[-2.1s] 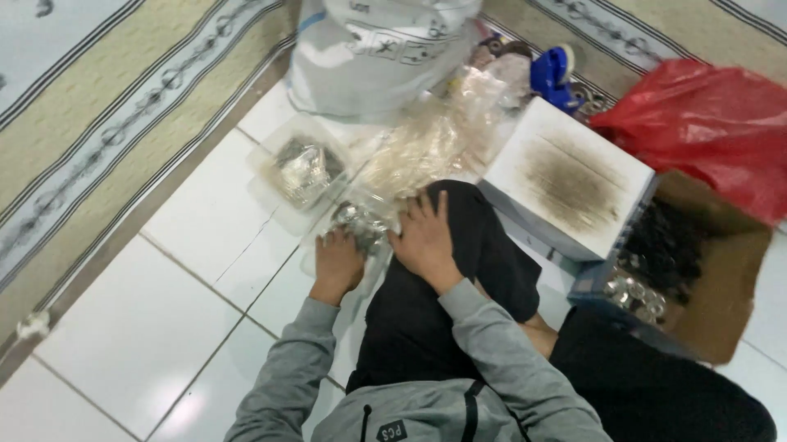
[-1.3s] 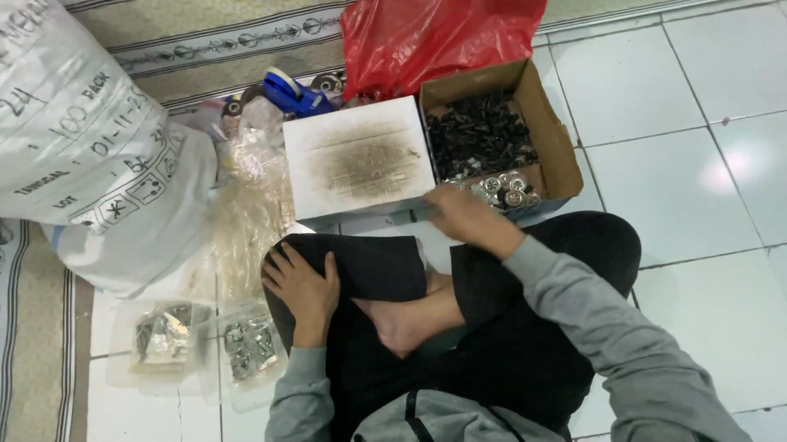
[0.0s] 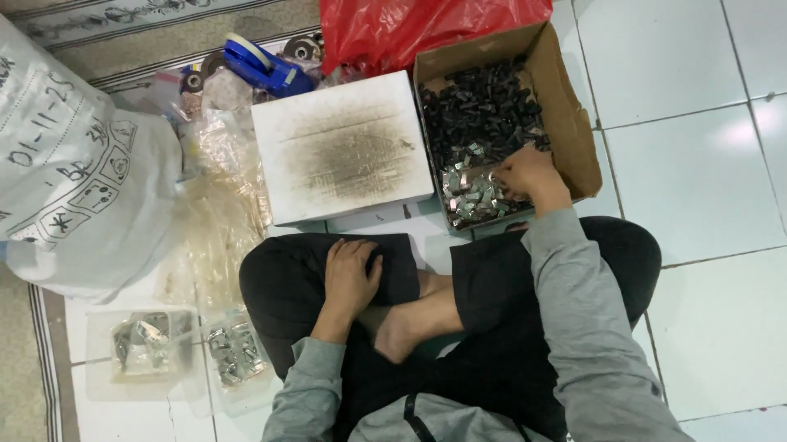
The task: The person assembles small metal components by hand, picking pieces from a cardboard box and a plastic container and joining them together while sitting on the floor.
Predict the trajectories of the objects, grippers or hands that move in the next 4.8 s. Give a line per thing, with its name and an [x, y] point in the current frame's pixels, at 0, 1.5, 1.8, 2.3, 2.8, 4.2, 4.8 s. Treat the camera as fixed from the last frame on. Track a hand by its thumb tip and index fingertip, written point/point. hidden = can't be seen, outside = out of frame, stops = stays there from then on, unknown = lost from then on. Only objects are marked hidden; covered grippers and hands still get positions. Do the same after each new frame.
bunch of small silver metal clips: hidden hidden [473, 186] [471, 181] [418, 171] [339, 170] [339, 170]
left hand: [379, 258]/[376, 246] [466, 197]/[469, 194] [484, 180]/[483, 184] [476, 170]/[488, 175] [420, 173]/[424, 161] [460, 188]/[470, 178] [461, 174]/[460, 169]
right hand: [495, 174]/[498, 178] [486, 196]/[477, 192] [475, 192]/[473, 185] [495, 162]/[490, 159] [452, 166]/[454, 159] [442, 201]/[448, 200] [467, 194]/[470, 182]

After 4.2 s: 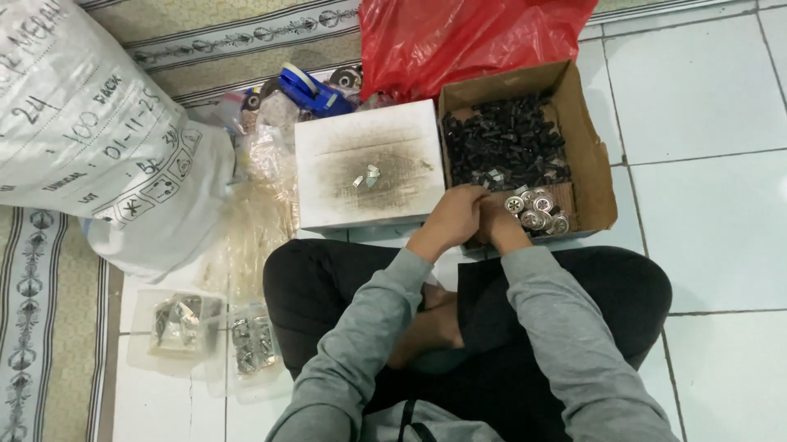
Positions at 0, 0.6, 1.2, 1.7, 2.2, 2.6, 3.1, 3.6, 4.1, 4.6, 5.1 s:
left hand: [477, 200]/[489, 192] [479, 187]/[480, 184] [486, 201]/[486, 193] [452, 187]/[454, 178] [357, 170]/[362, 155] [336, 178]/[341, 165] [389, 188]/[398, 173] [479, 191]/[481, 197] [482, 193]/[472, 193] [498, 199]/[492, 189] [485, 194]/[488, 183]
right hand: [466, 217]/[473, 217] [487, 209]/[492, 198] [493, 204]/[496, 196] [463, 189]/[465, 183] [382, 169]/[382, 159] [392, 164]/[385, 146] [484, 171]/[484, 158] [509, 208]/[508, 206] [516, 191]/[528, 175] [514, 196]/[514, 179] [496, 203]/[492, 189]

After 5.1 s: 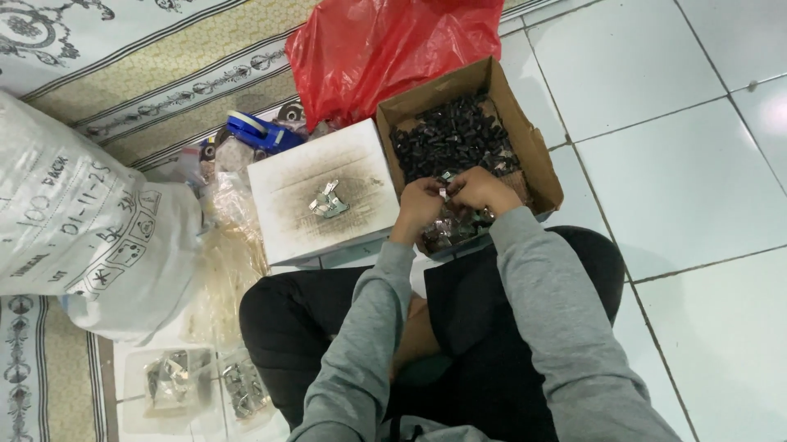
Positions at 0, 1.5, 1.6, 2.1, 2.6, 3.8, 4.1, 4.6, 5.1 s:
left hand: [441, 199]/[442, 188] [323, 220]/[306, 193] [328, 215]/[317, 193] [331, 211]/[314, 185] [412, 226]/[412, 219] [340, 196]/[338, 185] [324, 192]/[322, 180] [318, 211]/[320, 195] [306, 233]/[302, 217]
right hand: [451, 206]/[447, 193] [352, 199]/[343, 174] [349, 198]/[340, 177] [423, 193]/[430, 176] [453, 221]/[455, 212] [378, 207]/[373, 196] [362, 210]/[360, 188] [337, 204]/[334, 181] [346, 216]/[344, 193]

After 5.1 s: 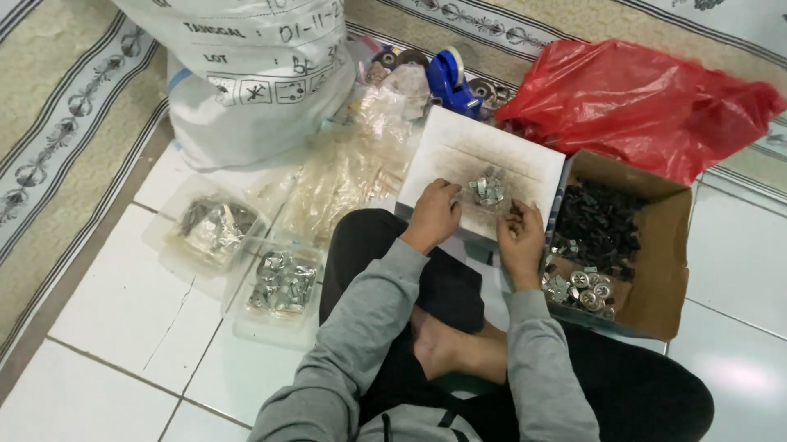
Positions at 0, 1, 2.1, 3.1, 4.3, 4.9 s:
small clear plastic bag: hidden [400, 165] [466, 244] [468, 252] [475, 256] [488, 249]
left hand: [457, 205]/[459, 189] [399, 164]/[398, 161] [467, 242]/[466, 237] [472, 248]/[465, 252] [476, 260]/[481, 251] [494, 273]/[497, 236]
right hand: [500, 219]/[514, 200] [509, 220]/[519, 206] [468, 254]/[472, 245] [473, 257]/[468, 258] [473, 261]/[475, 249] [499, 249]/[501, 239]

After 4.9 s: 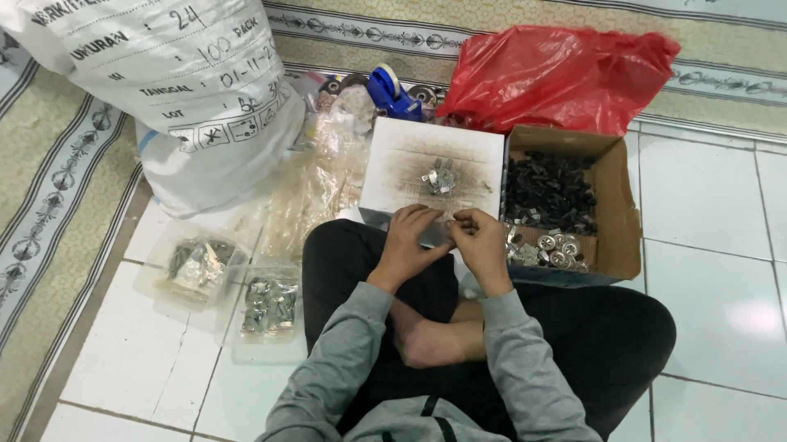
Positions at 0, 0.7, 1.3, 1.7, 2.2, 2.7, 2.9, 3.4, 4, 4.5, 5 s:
bunch of small silver metal clips: [440, 178] [440, 178] [441, 176] [444, 181] [438, 169] [418, 166] [421, 166] [430, 169] [430, 170] [432, 169] [413, 159]
small clear plastic bag: [440, 227] [421, 193] [413, 174] stops
left hand: [449, 246]/[443, 212] [440, 201]/[431, 177] [426, 181]/[419, 157] [425, 182]/[419, 158] [429, 182]/[421, 160] [427, 183]/[420, 158] [425, 182]/[420, 158] [424, 174]/[411, 153] [424, 177]/[414, 155] stops
right hand: [450, 225]/[451, 216] [459, 189]/[461, 185] [440, 182]/[450, 169] [447, 179]/[451, 169] [441, 155]/[449, 147] [420, 164]/[424, 159] [422, 166]/[426, 162] [452, 178]/[465, 164] [439, 180]/[440, 167] [451, 167]/[453, 162] [428, 162]/[427, 153]

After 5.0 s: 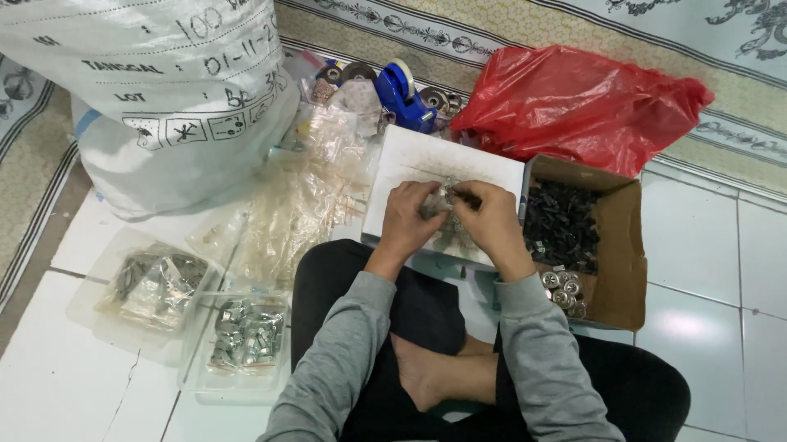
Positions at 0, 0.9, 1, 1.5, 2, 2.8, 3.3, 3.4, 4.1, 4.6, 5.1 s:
bunch of small silver metal clips: [445, 200] [453, 198] [451, 198] [449, 200] [451, 207] [454, 214] [454, 207] [454, 207] [450, 214] stops
right hand: [454, 199]/[453, 187] [455, 212]/[461, 197] [456, 213]/[460, 197] [450, 218]/[443, 185] [460, 205]/[454, 199] [463, 197]/[459, 192] [463, 180]/[453, 170] [475, 183]/[470, 168] [451, 210]/[446, 200] [468, 190]/[473, 181] [452, 193]/[449, 170]

